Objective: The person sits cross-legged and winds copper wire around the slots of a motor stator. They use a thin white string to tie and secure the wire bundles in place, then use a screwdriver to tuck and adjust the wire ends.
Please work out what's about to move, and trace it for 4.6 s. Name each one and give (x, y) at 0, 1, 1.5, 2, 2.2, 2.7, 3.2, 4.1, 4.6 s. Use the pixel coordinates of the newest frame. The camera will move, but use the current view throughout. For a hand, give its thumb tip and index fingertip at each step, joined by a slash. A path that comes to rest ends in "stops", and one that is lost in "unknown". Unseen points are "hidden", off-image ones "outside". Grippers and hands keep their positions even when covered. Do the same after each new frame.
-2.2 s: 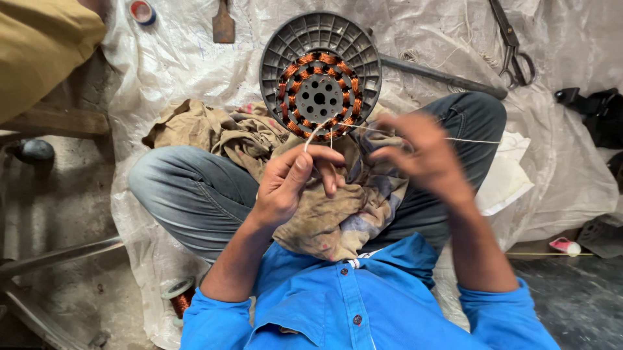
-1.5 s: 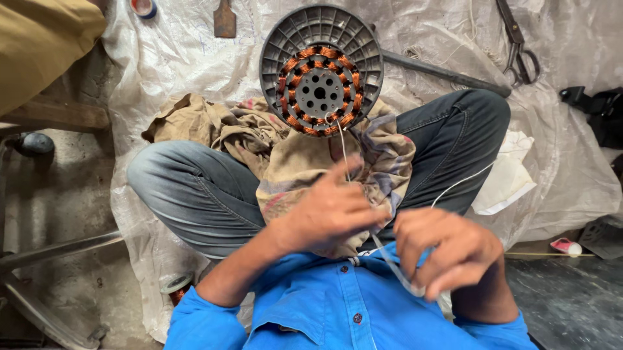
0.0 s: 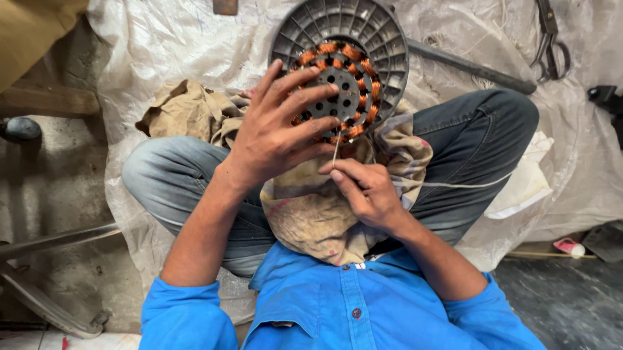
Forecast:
thin white string: (337, 165) (333, 179) (334, 179) (334, 177) (334, 178) (339, 176) (326, 176) (319, 96) (357, 155)
left hand: (335, 153)/(333, 124) (330, 101)/(327, 81) (292, 59)/(290, 58) (267, 31)/(270, 35) (260, 44)/(255, 36) (334, 151)/(332, 123) (331, 152)/(335, 122) (323, 145)/(309, 109) (349, 171)/(344, 161)
right hand: (335, 174)/(326, 169) (331, 193)/(322, 180) (332, 193)/(323, 180) (334, 191)/(326, 178) (331, 193)/(325, 180) (341, 192)/(330, 176) (331, 193)/(322, 179) (320, 71)/(315, 64) (355, 182)/(364, 174)

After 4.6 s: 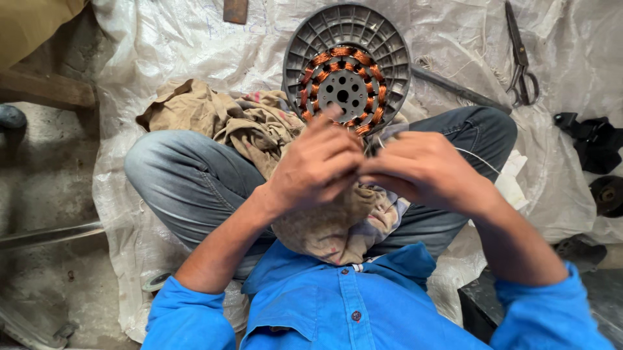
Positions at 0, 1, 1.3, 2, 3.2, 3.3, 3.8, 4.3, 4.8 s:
thin white string: (370, 151) (395, 194) (371, 197) (360, 168) (347, 183) (348, 183) (331, 161) (339, 185) (343, 184)
left hand: (362, 167)/(359, 156) (335, 223)/(326, 191) (334, 215)/(336, 222) (384, 211)/(387, 201) (349, 155)/(351, 138) (351, 149)/(351, 135) (330, 118)/(325, 112) (348, 135)/(339, 120) (355, 145)/(352, 134)
right hand: (366, 178)/(376, 170) (424, 229)/(434, 174) (438, 228)/(425, 157) (426, 233)/(408, 164) (378, 149)/(385, 135) (378, 142)/(391, 129) (375, 94)/(381, 91) (363, 90)/(367, 88) (356, 100)/(363, 95)

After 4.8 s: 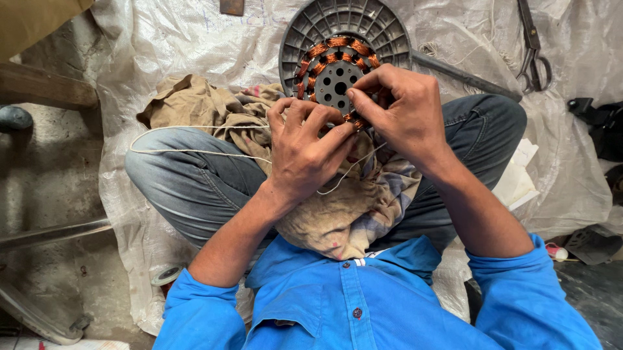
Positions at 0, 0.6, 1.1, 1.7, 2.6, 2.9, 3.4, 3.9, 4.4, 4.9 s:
thin white string: (341, 178) (344, 180) (334, 187) (343, 130) (372, 121) (383, 128) (334, 141) (368, 130) (355, 126) (426, 115)
left hand: (353, 137)/(349, 126) (351, 141)/(353, 129) (373, 213)/(380, 196) (354, 166)/(374, 173) (332, 136)/(348, 136) (314, 130)/(333, 130) (313, 117)/(344, 120) (298, 107)/(322, 112) (301, 111)/(323, 117) (320, 120)/(321, 99)
right hand: (353, 92)/(360, 86) (362, 92)/(363, 84) (353, 292)/(343, 254) (566, 111)/(574, 93) (413, 136)/(431, 97) (485, 103)/(487, 106) (344, 155)/(335, 139) (506, 115)/(496, 127) (377, 138)/(378, 133) (516, 105)/(516, 108)

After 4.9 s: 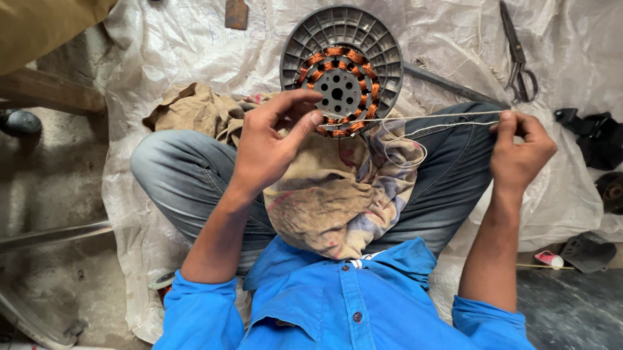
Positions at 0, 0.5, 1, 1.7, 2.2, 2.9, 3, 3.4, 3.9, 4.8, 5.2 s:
thin white string: (419, 118) (357, 138) (339, 188) (328, 192) (327, 191) (315, 195) (317, 196) (359, 179) (389, 170) (336, 121) (336, 155)
left hand: (317, 118)/(317, 99) (317, 95)/(315, 82) (335, 126)/(338, 110) (335, 132)/(343, 112) (338, 141)/(338, 108) (333, 137)/(337, 113) (334, 136)/(339, 109) (346, 195)/(350, 184) (343, 188)/(336, 178) (184, 122)/(154, 96) (326, 169)/(323, 161)
right hand: (503, 106)/(504, 109) (358, 151)/(361, 140) (342, 240)/(338, 232) (327, 253)/(317, 249) (321, 247)/(307, 244) (303, 263)/(281, 256) (306, 264)/(284, 257) (406, 205)/(394, 194) (577, 111)/(576, 91) (530, 126)/(515, 87) (480, 131)/(465, 101)

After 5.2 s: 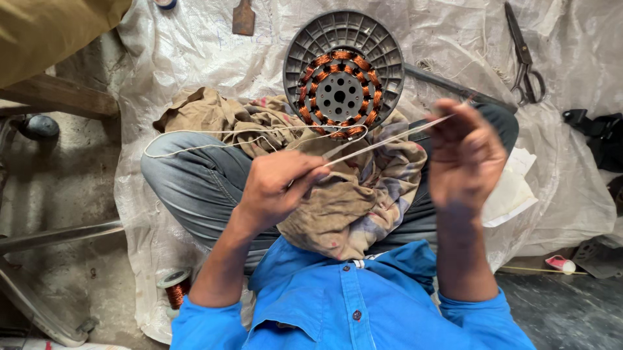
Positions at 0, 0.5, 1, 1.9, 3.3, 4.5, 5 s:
thin white string: (336, 160) (338, 168) (331, 181) (332, 178) (335, 201) (363, 129) (342, 147)
left hand: (326, 175)/(324, 167) (356, 246)/(348, 229) (346, 156)/(346, 150) (340, 147)/(336, 138) (352, 152)/(349, 140) (329, 154)/(347, 164) (337, 172)/(343, 181)
right hand: (479, 139)/(464, 109) (408, 149)/(433, 112) (362, 152)/(370, 139) (358, 106)/(358, 100) (346, 133)/(343, 107) (503, 113)/(509, 103) (385, 166)/(396, 126)

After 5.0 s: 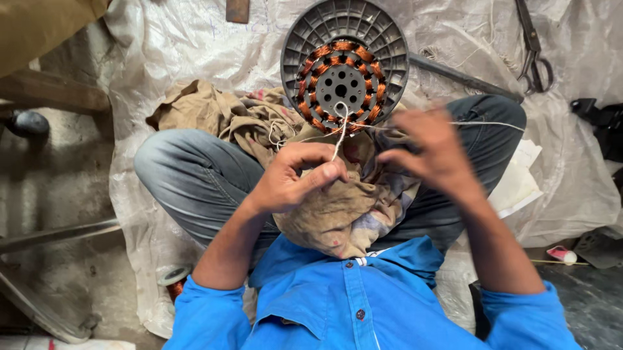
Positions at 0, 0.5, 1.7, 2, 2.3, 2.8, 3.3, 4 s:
thin white string: (339, 144) (381, 117) (417, 225) (383, 199) (368, 147) (360, 149) (356, 153) (341, 157)
left hand: (334, 170)/(340, 178) (310, 160)/(318, 162) (404, 219)/(433, 206) (412, 279)/(436, 273) (376, 226)/(376, 208) (338, 132)/(337, 117) (341, 135)/(339, 111) (328, 141)/(334, 116)
right hand: (384, 160)/(394, 120) (571, 88)/(600, 75) (513, 239)/(492, 228) (389, 152)/(384, 141) (362, 148)/(356, 146) (355, 153)/(346, 151) (354, 161)/(344, 155) (343, 171)/(329, 160)

